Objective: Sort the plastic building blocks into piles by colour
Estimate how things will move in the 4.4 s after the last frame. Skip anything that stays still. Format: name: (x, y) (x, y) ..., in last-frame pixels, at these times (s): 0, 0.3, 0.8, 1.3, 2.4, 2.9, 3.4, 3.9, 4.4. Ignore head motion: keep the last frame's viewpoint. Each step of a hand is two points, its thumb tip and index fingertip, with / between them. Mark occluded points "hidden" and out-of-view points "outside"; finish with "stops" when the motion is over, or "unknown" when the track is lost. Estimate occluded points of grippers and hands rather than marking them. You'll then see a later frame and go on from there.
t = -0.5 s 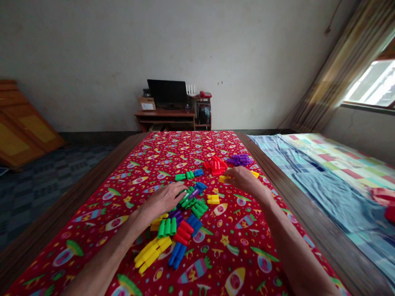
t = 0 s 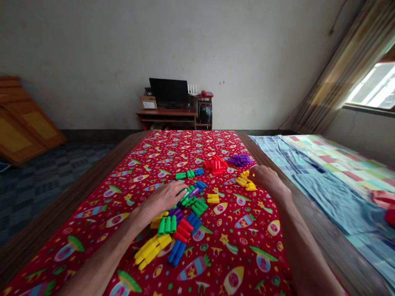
yellow building block: (213, 198) (230, 184) (255, 163) (247, 176) hidden hidden hidden hidden hidden
yellow building block: (156, 223) (156, 223) (156, 223) (156, 223) (181, 202) (258, 160) (254, 176) hidden hidden
yellow building block: (164, 215) (164, 215) (164, 215) (164, 215) hidden (175, 205) (183, 201) (190, 199) (255, 165)
left hand: (185, 191)/(189, 190) (185, 191)/(188, 189) (182, 189)/(185, 188) (167, 183)/(170, 181) (187, 205)/(182, 194) (176, 211)/(187, 189) (189, 205)/(187, 189) (193, 206)/(186, 187) (186, 200)/(191, 197)
right hand: (250, 177)/(249, 178) (209, 206)/(205, 199) (255, 165)/(251, 164) (249, 163)/(247, 166) (186, 205)/(179, 198) (262, 158)/(259, 156) (263, 172)/(261, 173) (187, 209)/(177, 206) (260, 165)/(254, 162)

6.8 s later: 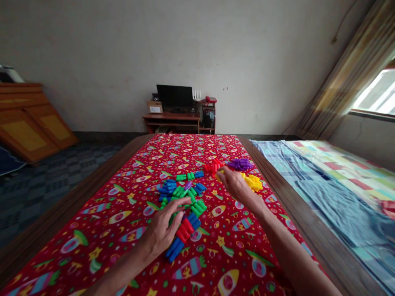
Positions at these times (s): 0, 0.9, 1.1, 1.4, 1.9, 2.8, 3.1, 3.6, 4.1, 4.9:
purple building block: hidden (175, 213) (175, 213) (175, 213) (175, 213) (175, 213) (175, 213) (174, 216) (169, 214) (239, 162)
left hand: (184, 212)/(192, 202) (173, 204)/(179, 200) (188, 190)/(187, 185) (187, 193)/(188, 189) (190, 194)/(191, 190) (190, 195)/(190, 196) (181, 187)/(184, 184) (173, 188)/(173, 182) (168, 185)/(171, 182) (169, 185)/(171, 182)
right hand: (219, 174)/(217, 177) (235, 175)/(232, 176) (197, 189)/(189, 188) (195, 186)/(192, 188) (189, 192)/(187, 194) (242, 159)/(240, 162) (235, 149)/(233, 154) (175, 219)/(174, 218) (171, 218)/(174, 215) (242, 161)/(240, 162)

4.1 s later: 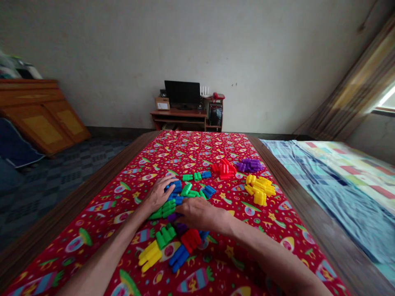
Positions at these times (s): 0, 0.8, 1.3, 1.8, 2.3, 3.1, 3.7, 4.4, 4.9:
purple building block: (174, 217) (249, 163) hidden hidden hidden hidden hidden hidden hidden
purple building block: (181, 228) (181, 228) (181, 228) (184, 227) (186, 226) (256, 167) hidden hidden hidden
green building block: hidden (186, 189) (186, 189) (186, 189) (186, 189) (186, 189) (186, 189) (191, 187) (201, 194)
blue building block: hidden (175, 186) (175, 186) (175, 186) (175, 186) (175, 186) (174, 186) (173, 187) (179, 194)
left hand: (174, 185)/(177, 182) (175, 185)/(177, 182) (175, 186)/(177, 182) (174, 186)/(179, 182) (174, 185)/(178, 182) (175, 185)/(178, 182) (177, 187)/(179, 179) (182, 188)/(180, 189) (185, 192)/(189, 191)
right hand: (177, 221)/(180, 218) (253, 163)/(250, 164) (241, 155)/(237, 158) (173, 246)/(175, 239) (184, 228)/(184, 225) (261, 164)/(259, 166) (216, 181)/(214, 181) (200, 199)/(193, 187) (204, 199)/(198, 193)

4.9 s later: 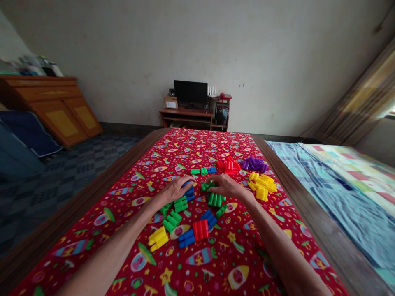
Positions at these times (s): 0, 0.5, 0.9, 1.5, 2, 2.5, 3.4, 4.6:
green building block: (207, 187) (234, 183) (233, 189) (234, 193) (235, 185) (235, 187) (235, 192) hidden
green building block: (215, 200) (215, 200) (215, 200) (215, 200) (211, 193) (212, 184) (224, 195) (235, 190)
blue building block: (188, 184) (189, 179) (207, 187) (237, 178) (231, 196) (225, 194) (266, 227) (266, 227)
blue building block: (214, 186) (214, 186) (214, 186) (221, 186) (225, 186) hidden hidden (259, 221)
left hand: (193, 183)/(196, 183) (195, 179)/(199, 174) (214, 186)/(214, 172) (222, 184)/(225, 177) (207, 194)/(212, 187) (212, 184)/(216, 175) (224, 199)/(232, 180) (236, 186)/(234, 179)
right hand: (210, 190)/(205, 185) (236, 190)/(233, 183) (234, 193)/(231, 188) (235, 184)/(231, 174) (235, 189)/(230, 184) (225, 198)/(218, 189) (245, 196)/(247, 200) (244, 188)/(236, 185)

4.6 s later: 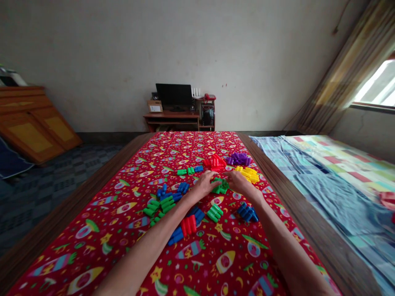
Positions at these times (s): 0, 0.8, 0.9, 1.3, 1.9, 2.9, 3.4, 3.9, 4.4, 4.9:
red building block: (188, 225) (188, 225) (188, 225) (188, 225) (188, 225) (188, 225) (188, 225) (191, 214) (194, 205) (194, 208)
green building block: (182, 172) (191, 178) (192, 179) (196, 182) (213, 177) hidden hidden hidden hidden hidden
green building block: (167, 204) (167, 204) (167, 204) (167, 204) (167, 204) (167, 204) (167, 204) (166, 203) (169, 196) (177, 200)
left hand: (222, 181)/(219, 175) (192, 175)/(193, 169) (190, 176)/(194, 171) (196, 178)/(198, 177) (217, 182)/(219, 172) (197, 204)/(203, 197) (166, 194)/(169, 186) (171, 204)/(175, 193) (177, 199)/(181, 185) (181, 206)/(185, 190)
right hand: (229, 182)/(222, 181) (226, 175)/(223, 180) (227, 175)/(224, 179) (229, 175)/(227, 180) (224, 187)/(221, 190) (212, 190)/(205, 176) (219, 184)/(214, 175) unknown

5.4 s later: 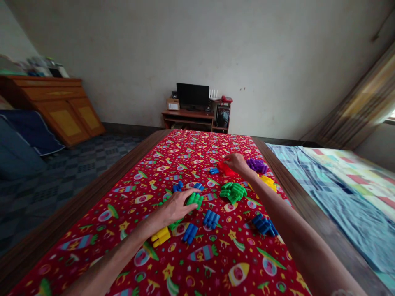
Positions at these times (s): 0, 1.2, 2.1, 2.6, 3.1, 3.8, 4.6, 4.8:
green building block: (195, 200) (232, 183) hidden hidden hidden hidden hidden hidden
blue building block: (214, 171) (214, 171) hidden hidden (264, 217) hidden hidden hidden
blue building block: (212, 220) (212, 220) (212, 220) (212, 220) (212, 220) (232, 210) (270, 225) (270, 225)
blue building block: (199, 187) (199, 187) (199, 187) (199, 187) (199, 187) (199, 187) (199, 187) (190, 193)
left hand: (197, 204)/(201, 193) (203, 210)/(208, 208) (168, 183)/(172, 177) (170, 185)/(175, 180) (171, 185)/(177, 183) (171, 186)/(178, 183) (182, 191)/(186, 183) (187, 199)/(189, 189)
right hand: (227, 161)/(225, 162) (233, 178)/(233, 180) (212, 172)/(209, 172) unknown

